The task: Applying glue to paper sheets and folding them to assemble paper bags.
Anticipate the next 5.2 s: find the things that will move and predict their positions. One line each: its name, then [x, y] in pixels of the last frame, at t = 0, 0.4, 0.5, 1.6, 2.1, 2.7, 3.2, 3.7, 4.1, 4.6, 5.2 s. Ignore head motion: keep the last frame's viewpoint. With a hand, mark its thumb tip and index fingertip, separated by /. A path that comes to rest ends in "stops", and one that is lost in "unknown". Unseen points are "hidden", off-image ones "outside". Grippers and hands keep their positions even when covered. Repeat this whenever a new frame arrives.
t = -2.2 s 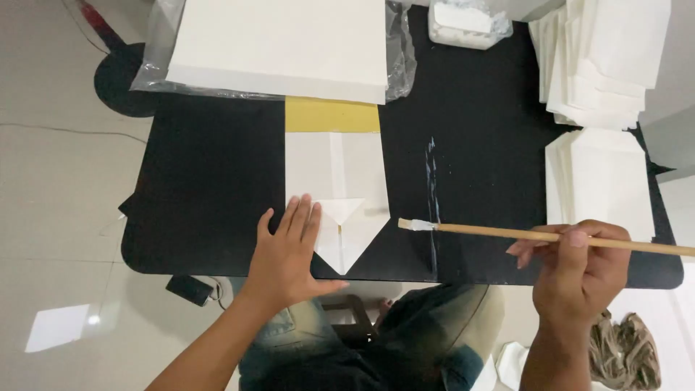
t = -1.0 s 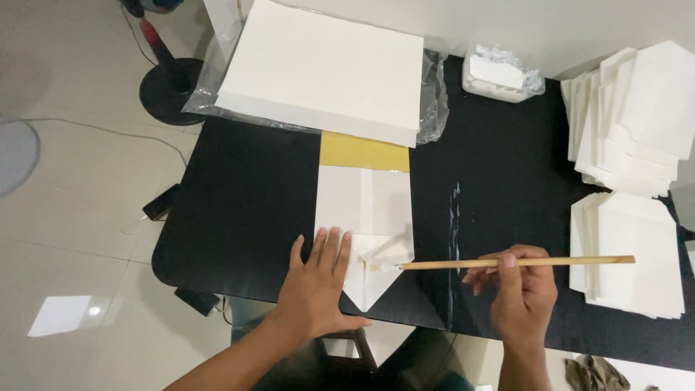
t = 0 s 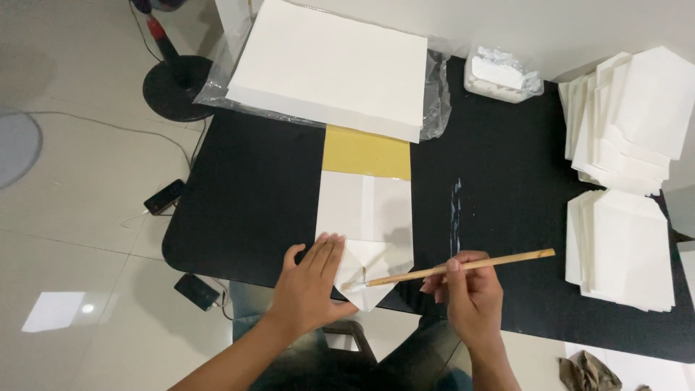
wooden glue brush: [454, 268] [472, 266] [466, 267] [445, 264] [492, 266] [477, 268] [464, 274] [457, 273] [473, 274] [471, 276] [584, 202]
left hand: [357, 304]/[340, 242] [360, 305]/[343, 241] [360, 305]/[343, 240] [360, 310]/[347, 248] [359, 310]/[346, 248] [361, 315]/[347, 247] [363, 316]/[346, 246] [362, 314]/[346, 246] [361, 312]/[346, 245] [361, 315]/[348, 246] [371, 292]/[348, 244]
right hand: [452, 263]/[447, 264] [468, 259]/[461, 265] [465, 259]/[458, 263] [438, 258]/[432, 265] [484, 259]/[473, 270] [468, 262]/[459, 276] [458, 267]/[448, 277] [454, 266]/[447, 275] [471, 265]/[464, 271] [472, 264]/[463, 272] [582, 198]/[572, 189]

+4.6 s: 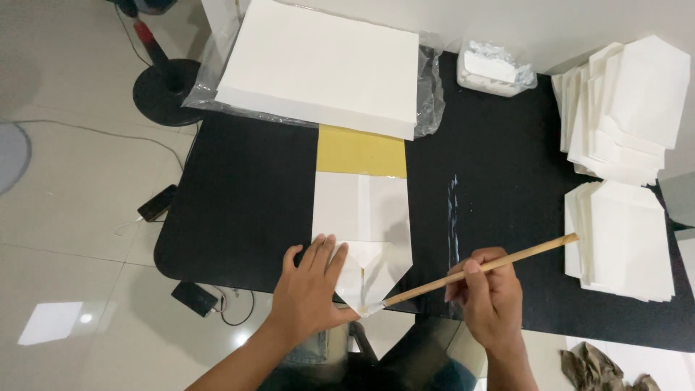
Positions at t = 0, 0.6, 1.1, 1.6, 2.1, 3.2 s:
wooden glue brush: [470, 273] [584, 192] [528, 68] [513, 84] [514, 90] [514, 90]
folded white paper bag: [362, 239] [361, 232] [358, 222] [358, 225] [364, 230] [346, 246]
left hand: [361, 316]/[345, 247] [370, 292]/[345, 245] [357, 244]/[356, 236] [364, 261]/[358, 246] [364, 270]/[364, 257] [336, 316]/[333, 285]
right hand: [471, 261]/[462, 269] [580, 189]/[569, 181] [523, 78]/[523, 69] [508, 86]/[513, 80] [486, 157]/[518, 136] [358, 320]/[363, 278]

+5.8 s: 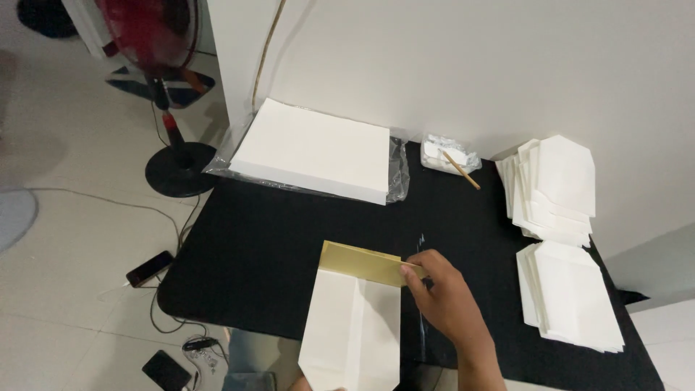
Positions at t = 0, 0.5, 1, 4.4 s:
folded white paper bag: hidden hidden [349, 345] [232, 258]
yellow cardboard template: [364, 266] [370, 268] [359, 277] [342, 259]
right hand: [405, 269]/[405, 270] [411, 276]/[406, 277] [393, 319]/[391, 308] [356, 196]/[352, 194]

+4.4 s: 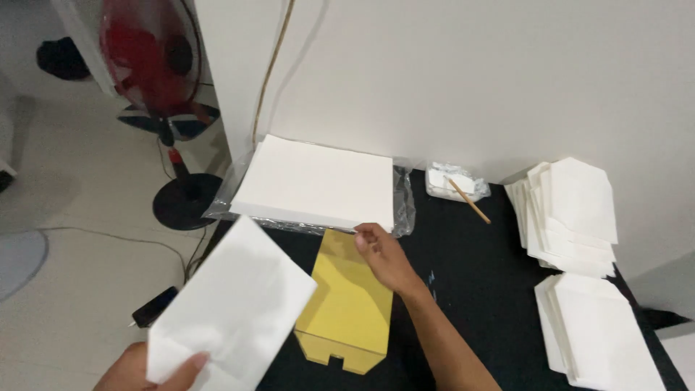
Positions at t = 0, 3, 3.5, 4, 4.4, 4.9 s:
yellow cardboard template: [347, 302] [352, 327] [352, 327] [352, 327] [352, 327] [364, 300]
white paper sheet: [319, 182] [319, 185] [320, 186] [321, 272] [315, 290] [256, 313]
right hand: [358, 239]/[354, 233] [381, 238]/[376, 220] [379, 236]/[377, 234] [384, 337]/[378, 329] [376, 366]/[374, 349] [366, 365]/[360, 348]

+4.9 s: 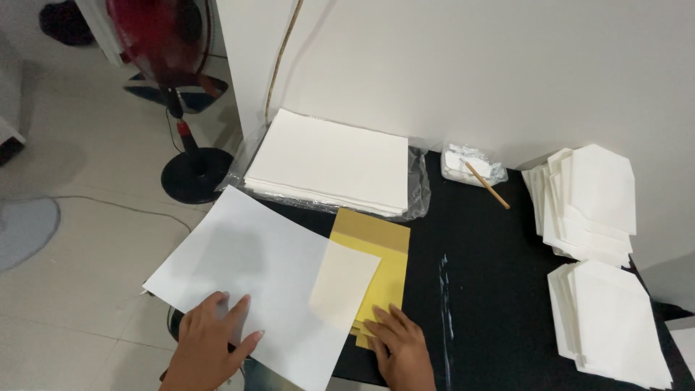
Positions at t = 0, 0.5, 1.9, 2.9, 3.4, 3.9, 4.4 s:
yellow cardboard template: [371, 277] [402, 244] [341, 274] [328, 284] [325, 297] [321, 299] [324, 294]
white paper sheet: [266, 285] [262, 298] [336, 302] [324, 320] stops
left hand: [258, 333]/[245, 301] [271, 356]/[258, 319] [327, 339]/[291, 295] [303, 328]/[290, 300] [291, 381]/[278, 337] [286, 387]/[279, 343] [291, 380]/[285, 331]
right hand: [373, 339]/[368, 322] [428, 290]/[422, 275] [357, 326]/[354, 317] [359, 313]/[358, 298] [352, 283]/[368, 244] [331, 306]/[353, 267] [323, 289]/[354, 249]

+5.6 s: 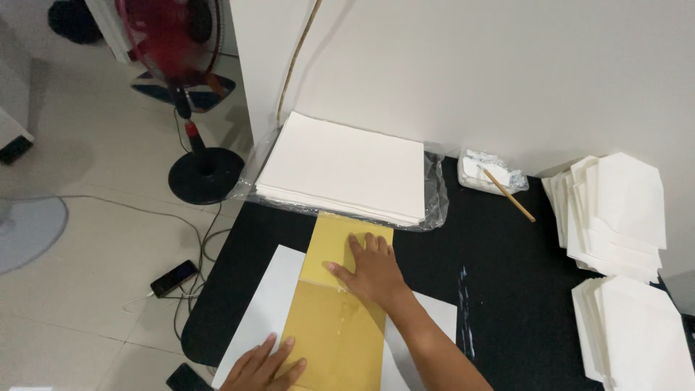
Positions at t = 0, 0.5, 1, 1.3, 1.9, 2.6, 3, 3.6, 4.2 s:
yellow cardboard template: [340, 306] [341, 305] [341, 308] [341, 306] [349, 297] [352, 296] [353, 292] stops
white paper sheet: [339, 331] [339, 331] [340, 327] [342, 322] [342, 318] [349, 314] stops
left hand: outside/[304, 358] [307, 377]/[294, 323] [289, 311]/[294, 282] [295, 296]/[300, 266] [310, 293]/[299, 264] [320, 294]/[312, 265] [316, 292]/[309, 264] stops
right hand: [328, 264]/[351, 235] [332, 254]/[356, 221] outside/[339, 338] [346, 388]/[340, 365] [359, 359]/[357, 347] [361, 359]/[359, 343] [361, 353]/[361, 337] [359, 345]/[358, 330] [355, 359]/[359, 331]

